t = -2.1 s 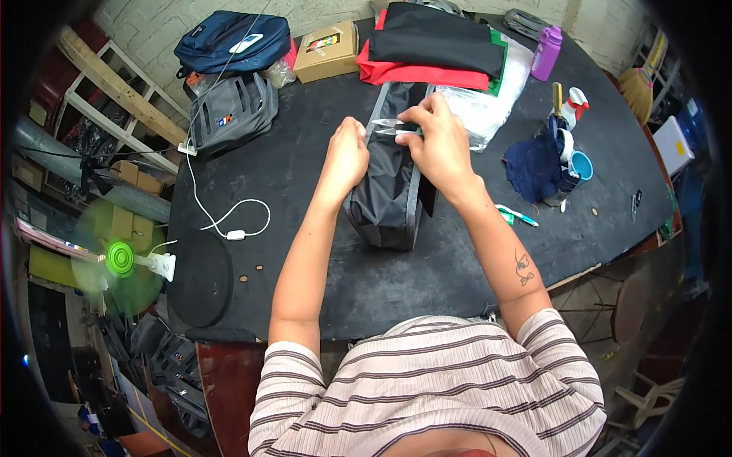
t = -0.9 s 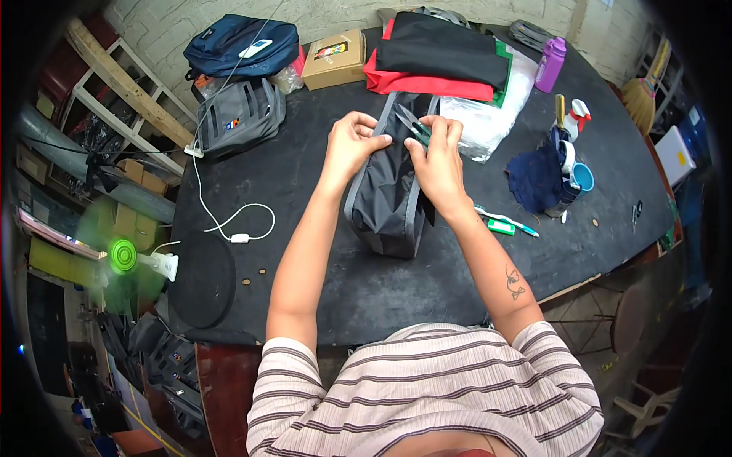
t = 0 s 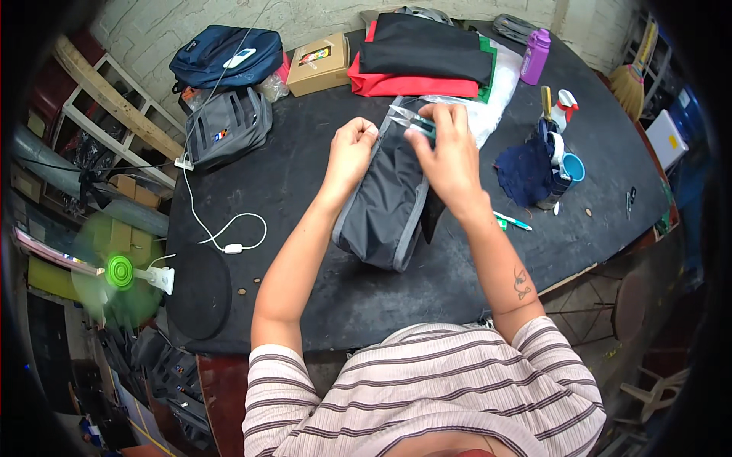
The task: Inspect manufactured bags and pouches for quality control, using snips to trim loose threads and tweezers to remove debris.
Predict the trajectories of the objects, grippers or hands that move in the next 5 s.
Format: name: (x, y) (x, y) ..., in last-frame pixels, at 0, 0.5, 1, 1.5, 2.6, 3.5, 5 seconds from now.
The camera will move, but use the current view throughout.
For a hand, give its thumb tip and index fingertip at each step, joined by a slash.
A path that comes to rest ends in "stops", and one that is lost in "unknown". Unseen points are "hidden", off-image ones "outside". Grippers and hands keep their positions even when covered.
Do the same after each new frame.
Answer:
green-handled thread snips: (413, 121) (403, 139) (404, 142) (401, 146) (393, 153) (424, 133) (421, 123)
left hand: (374, 128)/(373, 137) (368, 134)/(370, 146) (369, 135)/(372, 147) (368, 135)/(370, 147) (364, 133)/(369, 146) (372, 134)/(374, 120) (378, 116)/(378, 118)
right hand: (412, 136)/(426, 117) (407, 146)/(411, 132) (408, 148)/(412, 136) (409, 152)/(410, 138) (400, 156)/(401, 144) (407, 151)/(429, 122) (418, 131)/(430, 115)

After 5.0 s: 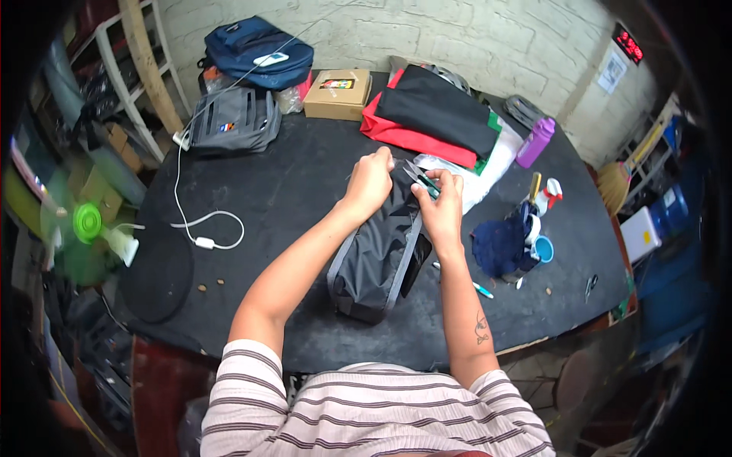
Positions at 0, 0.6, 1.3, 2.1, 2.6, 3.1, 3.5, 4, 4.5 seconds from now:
grey and black zippered bag: (381, 242) (393, 240) (383, 216) (393, 224) (389, 226) (385, 227) stops
green-handled thread snips: (422, 179) (439, 174) (417, 184) (436, 199) (409, 196) (395, 210) stops
left hand: (385, 162)/(384, 164) (382, 177)/(375, 182) (356, 187)/(344, 150) (369, 188)/(375, 179) (365, 194)/(364, 196) (363, 197)/(360, 204) (366, 196)/(368, 205) (363, 196)/(359, 198) (360, 193)/(358, 197)
right hand: (417, 186)/(431, 175) (417, 179)/(437, 168) (435, 185)/(418, 171) (415, 210)/(438, 189) (403, 209)/(416, 184) (393, 216)/(404, 204) stops

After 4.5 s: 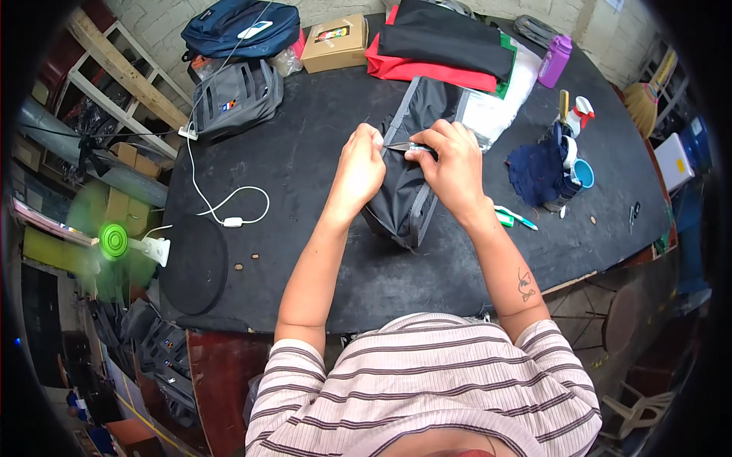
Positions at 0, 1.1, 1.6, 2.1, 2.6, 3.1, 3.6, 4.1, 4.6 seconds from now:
grey and black zippered bag: (407, 169) (419, 159) (416, 161) (420, 164) stops
green-handled thread snips: (409, 147) (421, 173) (433, 167) (458, 131) (460, 118) (441, 97) (438, 115) stops
left hand: (374, 134)/(373, 140) (355, 178)/(359, 184) (357, 180)/(358, 177) (400, 135)/(392, 113) (380, 97)/(384, 98) (413, 111)/(404, 111) (405, 106)/(410, 113) stops
right hand: (412, 152)/(420, 141) (424, 188)/(430, 165) (430, 168)/(438, 153) (438, 157)/(451, 126) (446, 124)/(465, 94) (438, 105)/(448, 91) (441, 124)/(441, 110) stops

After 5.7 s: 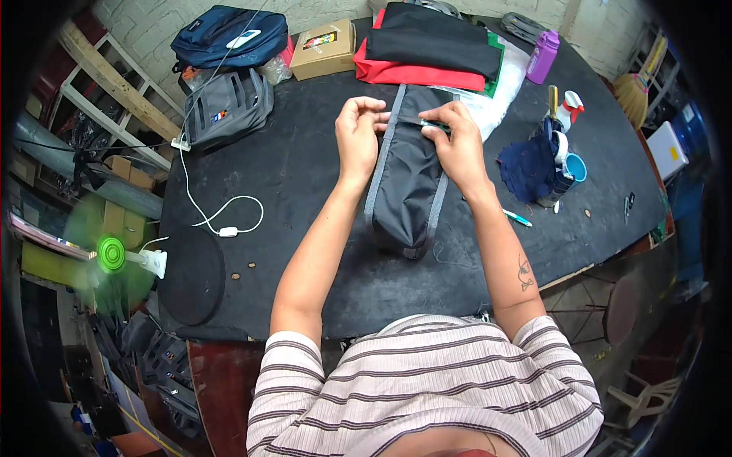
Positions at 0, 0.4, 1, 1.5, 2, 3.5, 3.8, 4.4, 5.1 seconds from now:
grey and black zippered bag: (407, 171) (407, 172) (406, 174) (408, 172) (409, 174) (424, 100) (420, 100) (424, 110) (435, 121)
green-handled thread snips: (427, 122) (431, 117) (426, 124) (415, 128) (417, 127) (454, 129) (452, 129) (497, 198) (483, 227)
left hand: (372, 105)/(380, 105) (388, 114)/(388, 114) (389, 123)/(384, 116) (380, 117)/(380, 120) (376, 115)/(379, 120) (421, 127)/(414, 89) (423, 130)/(418, 92) (413, 125)/(408, 95) (409, 122)/(423, 109)
right hand: (426, 131)/(425, 117) (430, 126)/(431, 112) (431, 132)/(431, 117) (424, 135)/(421, 121) (425, 133)/(422, 120) (438, 145)/(443, 126) (436, 142)/(440, 126) (478, 203)/(485, 186) (477, 216)/(481, 205)

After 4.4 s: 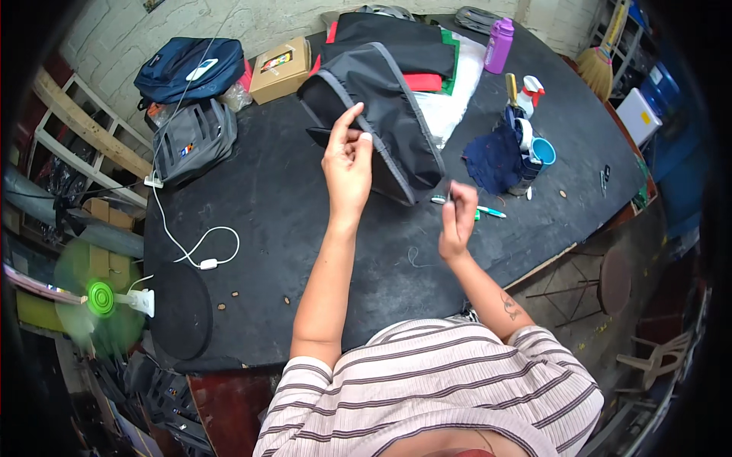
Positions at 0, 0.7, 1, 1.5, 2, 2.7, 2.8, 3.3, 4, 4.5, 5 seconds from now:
grey and black zippered bag: (377, 121) (389, 130) (385, 138) (384, 124) (380, 123) (380, 124) (381, 124) (379, 126) (387, 119) (391, 122) (390, 131)
green-handled thread snips: (450, 201) (439, 232) stops
green lighter: (477, 215) (454, 209) (455, 209) (393, 193) (391, 196) (390, 199) (388, 200) (423, 182) (444, 181) (447, 183) (466, 162)
left hand: (369, 137)/(360, 108) (363, 136)/(376, 120) (354, 142)/(373, 124) (368, 181)/(381, 145) (370, 193)/(378, 162) (370, 193)/(378, 164) (371, 192)/(378, 164) (385, 173)/(374, 143) (407, 176)/(394, 143) (413, 182)/(407, 153) (400, 182)/(368, 156)
right hand: (445, 204)/(451, 186) (450, 216)/(453, 204) (451, 208)/(456, 199) (383, 183)/(404, 175) (387, 190)/(401, 181) (386, 192)/(399, 185) (385, 192)/(398, 186) (427, 184)/(436, 185) (427, 172)/(437, 180) (436, 174)/(442, 182) (466, 133)/(460, 139)

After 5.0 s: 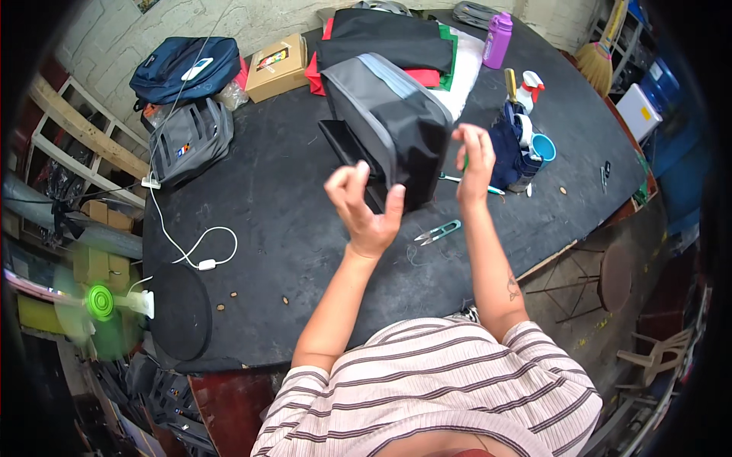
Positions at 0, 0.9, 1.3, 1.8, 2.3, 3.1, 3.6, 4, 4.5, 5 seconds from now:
grey and black zippered bag: (387, 128) (345, 157) (349, 161) (344, 161) (352, 161) (350, 137) (341, 113) (339, 138) (338, 211) (338, 211)
green-handled thread snips: (439, 232) (439, 232) (439, 232) (429, 237) (385, 128) (395, 124) (395, 143) (388, 200) (471, 190) (424, 191)
green lighter: (465, 162) (373, 228) (375, 242) (433, 210) stops
left hand: (398, 181)/(364, 155) (346, 175)/(318, 165) (329, 129)/(324, 117) (321, 134)/(323, 132) (320, 127)/(327, 130) (344, 150)/(340, 115) (340, 154)/(325, 146) (331, 156)/(320, 136) (266, 216)/(265, 205) (378, 204)/(381, 195)
right hand: (466, 129)/(459, 136) (390, 208)/(397, 199) (400, 218)/(398, 207) (441, 231)/(439, 204) (397, 133)/(403, 116) (412, 85)/(397, 95) (383, 143)/(384, 134) (387, 205)/(389, 194) (471, 180)/(460, 182) (425, 192)/(417, 199)

